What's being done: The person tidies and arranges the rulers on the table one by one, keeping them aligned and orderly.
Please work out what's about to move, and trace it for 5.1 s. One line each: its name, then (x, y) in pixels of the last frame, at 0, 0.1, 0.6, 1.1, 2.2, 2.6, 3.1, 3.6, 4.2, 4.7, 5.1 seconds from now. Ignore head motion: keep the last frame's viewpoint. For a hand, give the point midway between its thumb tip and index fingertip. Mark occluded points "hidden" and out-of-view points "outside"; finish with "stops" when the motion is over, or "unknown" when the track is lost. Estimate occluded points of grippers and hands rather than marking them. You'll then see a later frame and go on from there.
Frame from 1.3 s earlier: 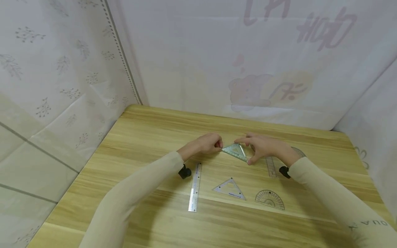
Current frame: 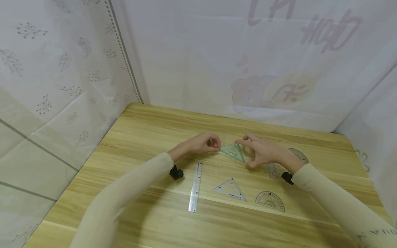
green triangular set square: (234, 152) (233, 152) (233, 152) (232, 160) (229, 168) stops
left hand: (214, 151) (213, 150) (212, 151) (211, 160) (209, 172) (209, 171) (209, 171) (209, 172) (212, 161) (215, 159) (220, 156)
right hand: (236, 154) (236, 153) (235, 154) (235, 161) (233, 169) (233, 168) (233, 167) (232, 167) (250, 156) (258, 153) (260, 151)

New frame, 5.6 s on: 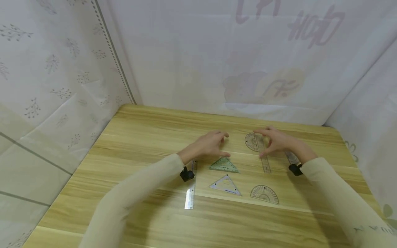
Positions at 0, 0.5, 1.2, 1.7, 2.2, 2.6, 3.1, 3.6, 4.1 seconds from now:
left hand: (225, 147) (235, 144) (242, 140) (244, 140) (244, 140) (244, 140) (243, 140) stops

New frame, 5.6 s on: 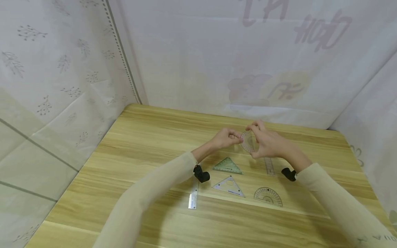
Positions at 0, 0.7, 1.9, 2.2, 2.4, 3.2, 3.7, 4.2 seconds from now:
clear semicircular protractor: (247, 142) (250, 147) (263, 157) (267, 159) (269, 160) (272, 164) stops
left hand: (239, 141) (243, 145) (255, 154) (258, 155) (260, 157) (266, 159) stops
right hand: (244, 142) (247, 147) (260, 157) (264, 158) (265, 160) (269, 164) (270, 163) (273, 163)

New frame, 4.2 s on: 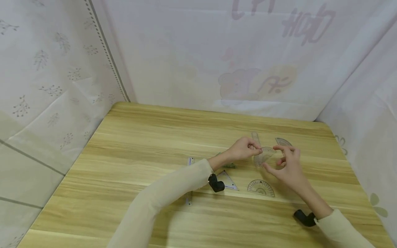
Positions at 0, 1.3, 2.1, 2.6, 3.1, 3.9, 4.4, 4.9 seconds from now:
clear semicircular protractor: (263, 156) (262, 161) (263, 167) (267, 170) (267, 171) (278, 182) (288, 189) (291, 192)
left hand: (258, 153) (253, 162) (255, 167) (257, 171) (257, 170) (267, 179) (275, 187) (278, 190)
right hand: (265, 157) (268, 163) (269, 168) (273, 171) (272, 174) (283, 185) (295, 191) (298, 193)

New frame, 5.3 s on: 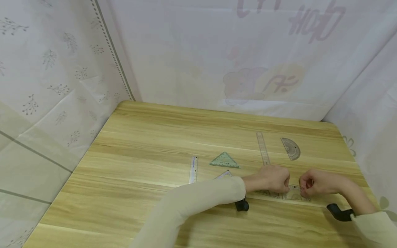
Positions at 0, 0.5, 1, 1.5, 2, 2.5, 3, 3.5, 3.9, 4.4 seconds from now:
left hand: (283, 191) (281, 189) (274, 179) (240, 165) (190, 157) (191, 161) (225, 160) (254, 155) (258, 150) (257, 149)
right hand: (302, 195) (300, 195) (293, 183) (284, 166) (287, 152) (274, 155) (268, 151) (264, 147) stops

